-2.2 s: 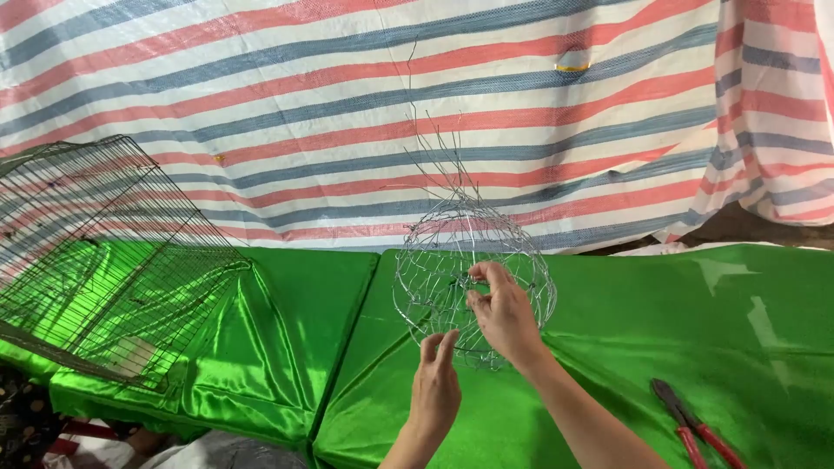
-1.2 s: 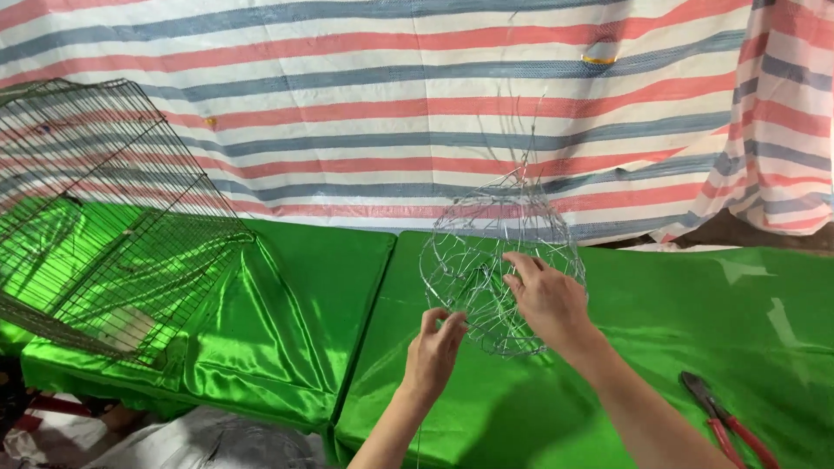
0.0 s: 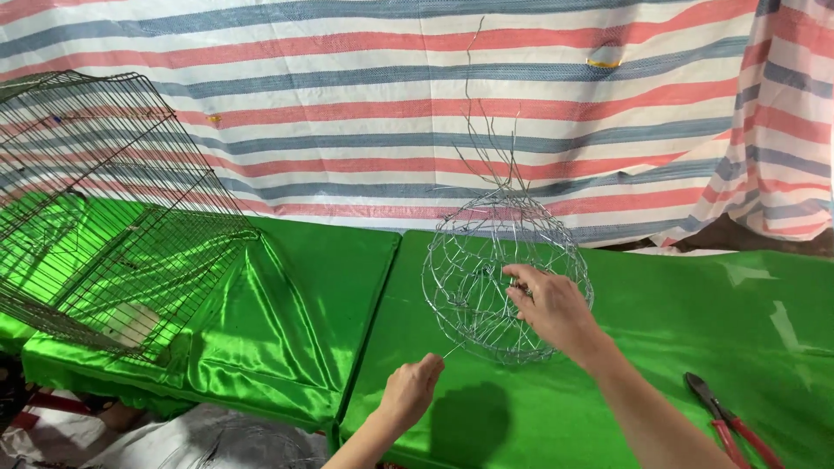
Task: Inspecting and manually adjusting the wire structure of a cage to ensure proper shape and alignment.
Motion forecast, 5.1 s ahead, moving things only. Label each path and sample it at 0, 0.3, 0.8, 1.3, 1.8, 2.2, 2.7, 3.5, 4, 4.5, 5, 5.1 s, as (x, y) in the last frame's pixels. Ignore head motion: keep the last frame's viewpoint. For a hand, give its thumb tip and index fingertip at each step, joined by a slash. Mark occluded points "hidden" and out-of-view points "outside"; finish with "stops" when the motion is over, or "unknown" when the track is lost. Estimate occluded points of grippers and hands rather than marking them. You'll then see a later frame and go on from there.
long silver wire strand: (448, 353) (479, 360) (488, 348) (491, 353) (472, 348) (473, 348) (481, 352) (484, 349) stops
left hand: (439, 365)/(436, 375) (481, 369)/(480, 374) (499, 355)/(496, 370) (492, 367)/(499, 356) (473, 355)/(473, 346) (473, 355)/(473, 349) (480, 354)/(481, 362) (488, 351)/(489, 373) (495, 355)/(491, 359) (495, 353)/(489, 363) (491, 348)/(482, 356) (489, 346)/(480, 354)
right hand: (513, 291)/(507, 275) (516, 296)/(512, 275) (521, 296)/(519, 275) (523, 302)/(517, 280) (524, 306)/(522, 289) (524, 301)/(516, 282) (530, 294)/(534, 287) (526, 284)/(531, 278) (530, 286)/(539, 282) (531, 287)/(535, 276) stops

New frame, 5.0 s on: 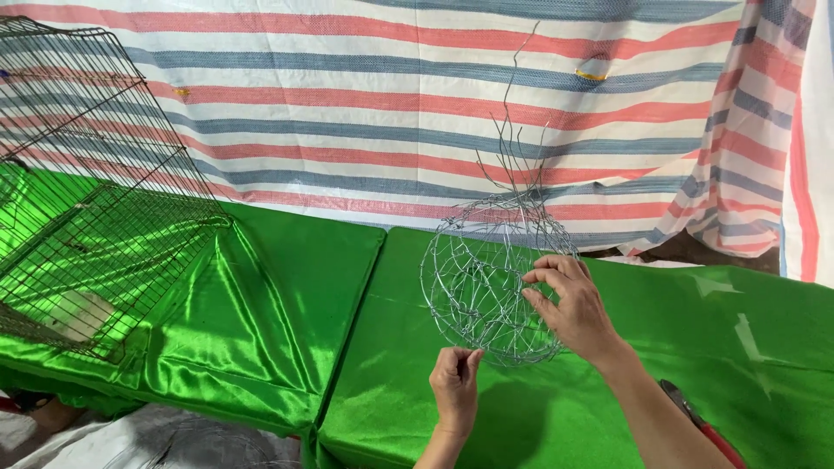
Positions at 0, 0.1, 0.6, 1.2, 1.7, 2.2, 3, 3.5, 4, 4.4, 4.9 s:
long silver wire strand: (473, 350) (472, 349) (473, 347) (473, 343) (482, 347) (494, 350) (479, 344) (472, 337) (476, 345) (481, 348) (487, 352)
left hand: (478, 352)/(469, 360) (476, 350)/(467, 358) (480, 349)/(471, 358) (473, 350)/(475, 350) (481, 354)/(485, 351) (496, 357)/(499, 357) (484, 347)/(484, 350) (472, 340)/(470, 339) (475, 349)/(476, 350) (482, 356)/(485, 354) (487, 359)/(491, 357)
right hand: (526, 297)/(528, 280) (525, 297)/(527, 281) (524, 294)/(524, 282) (521, 292)/(518, 277) (524, 295)/(526, 278) (522, 301)/(530, 272) (529, 292)/(532, 281) (530, 293)/(536, 275) (535, 297)/(545, 278) (531, 297)/(535, 285) (539, 290)/(545, 283)

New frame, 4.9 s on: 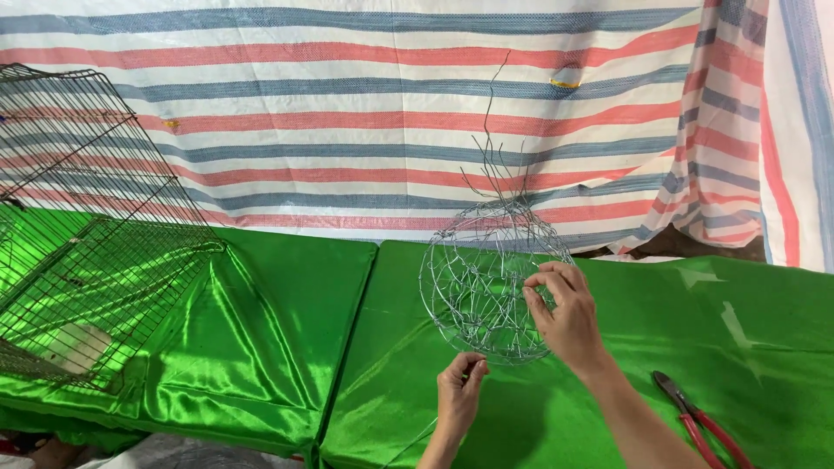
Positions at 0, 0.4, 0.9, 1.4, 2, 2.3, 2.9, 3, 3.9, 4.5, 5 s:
round silver wire cage: (500, 281) (506, 281) (515, 280) (517, 277) (519, 280) (516, 282) (507, 282) stops
long silver wire strand: (481, 358) (493, 365) (513, 324) (516, 316) (523, 316) (521, 308) (513, 314) (511, 316) (491, 375) (484, 381) (479, 387)
left hand: (482, 365)/(486, 363) (495, 375)/(499, 370) (517, 309)/(508, 295) (531, 312)/(522, 293) (532, 304)/(509, 273) (527, 307)/(506, 271) (528, 309)/(507, 272) (527, 310)/(504, 271) (542, 325)/(517, 292) (535, 324)/(511, 288) (531, 323)/(503, 285)
right hand: (525, 293)/(530, 286) (516, 336)/(522, 319) (518, 337)/(520, 331) (518, 339)/(512, 327) (527, 341)/(535, 349) (534, 301)/(527, 287) (533, 303)/(530, 292) (532, 308)/(529, 294) (539, 318)/(541, 325) (540, 313)/(542, 316) (537, 306)/(540, 307)

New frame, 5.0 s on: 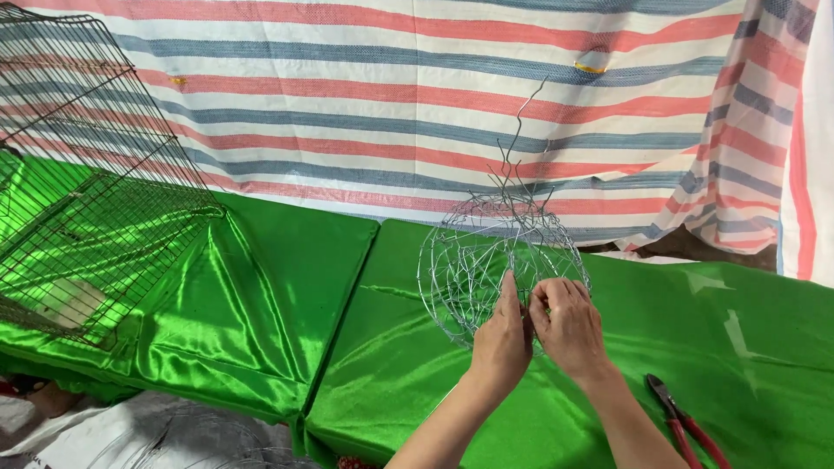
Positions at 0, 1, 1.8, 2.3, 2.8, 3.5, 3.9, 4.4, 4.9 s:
long silver wire strand: (468, 377) (484, 351) (501, 345) (473, 364) (472, 368) (479, 352) stops
left hand: (528, 317)/(503, 276) (487, 363)/(489, 362) (515, 344)/(490, 372) (532, 319)/(520, 317) (526, 318)/(520, 311) (526, 320)/(529, 306) (524, 321)/(532, 311) (526, 314)/(527, 308) (521, 308)/(528, 306)
right hand: (535, 299)/(539, 302) (535, 278)/(539, 282) (541, 274)/(545, 279) (538, 277)/(543, 277) (536, 279)/(541, 280) (540, 284)/(529, 259) stops

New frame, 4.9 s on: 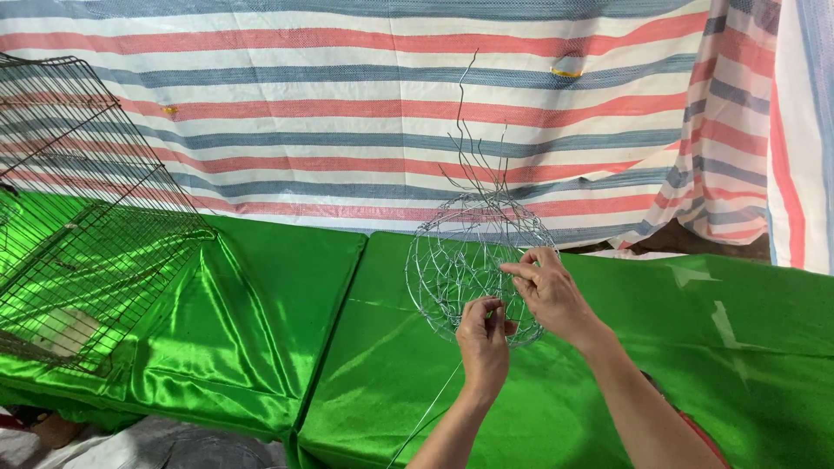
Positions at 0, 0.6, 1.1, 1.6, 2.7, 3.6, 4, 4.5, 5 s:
round silver wire cage: (485, 271) (484, 268) (483, 267) (483, 266) (485, 264) (489, 245) (484, 258) (502, 264) (504, 260)
long silver wire strand: (461, 361) (438, 368) (441, 363) (444, 354) (439, 350) (467, 334) (493, 344) (505, 348) (509, 344)
left hand: (498, 309)/(506, 307) (500, 303)/(491, 295) (496, 305)/(483, 291) (484, 308)/(485, 311) (490, 306)/(488, 308) (499, 272)/(498, 270) (510, 270)/(514, 268) (516, 262)/(521, 254) (513, 264)/(523, 244)
right hand: (517, 286)/(503, 267) (516, 282)/(501, 258) (517, 280)/(506, 254) (511, 280)/(504, 258) (513, 280)/(504, 260) (470, 300)/(464, 311) (493, 313)/(505, 304) (519, 322)/(530, 320) (525, 314)/(528, 311)

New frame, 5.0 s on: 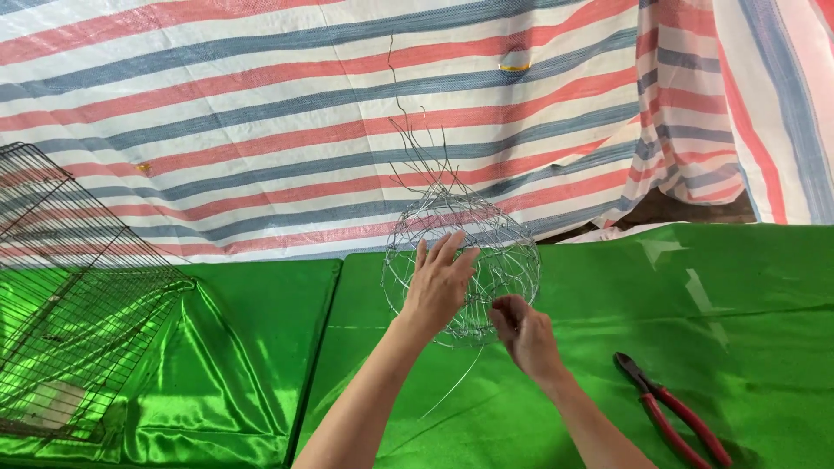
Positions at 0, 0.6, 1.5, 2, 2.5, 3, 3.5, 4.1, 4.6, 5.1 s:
round silver wire cage: (461, 267) (455, 273) (449, 281) (446, 282) (447, 280) (444, 283) (443, 284) (440, 284) (445, 283) (462, 277)
long silver wire strand: (481, 349) (472, 356) (466, 355) (463, 345) (459, 350) (430, 360) (427, 362) (421, 363) (444, 357) (453, 347)
left hand: (468, 271)/(475, 250) (476, 380)/(456, 350) (480, 337)/(477, 322) (483, 337)/(481, 340) (484, 333)/(486, 342) (483, 332)/(485, 332) (481, 335)/(481, 331) (470, 338)/(456, 320) (403, 335)/(402, 319) (429, 332)/(434, 324)
right hand: (492, 317)/(495, 314) (493, 322)/(492, 326) (490, 356)/(475, 328) (499, 320)/(487, 317) (499, 316)/(508, 322) (485, 323)/(495, 324) (484, 311)/(480, 323) (477, 314)/(474, 320) (524, 295)/(516, 293) (532, 294)/(530, 291)

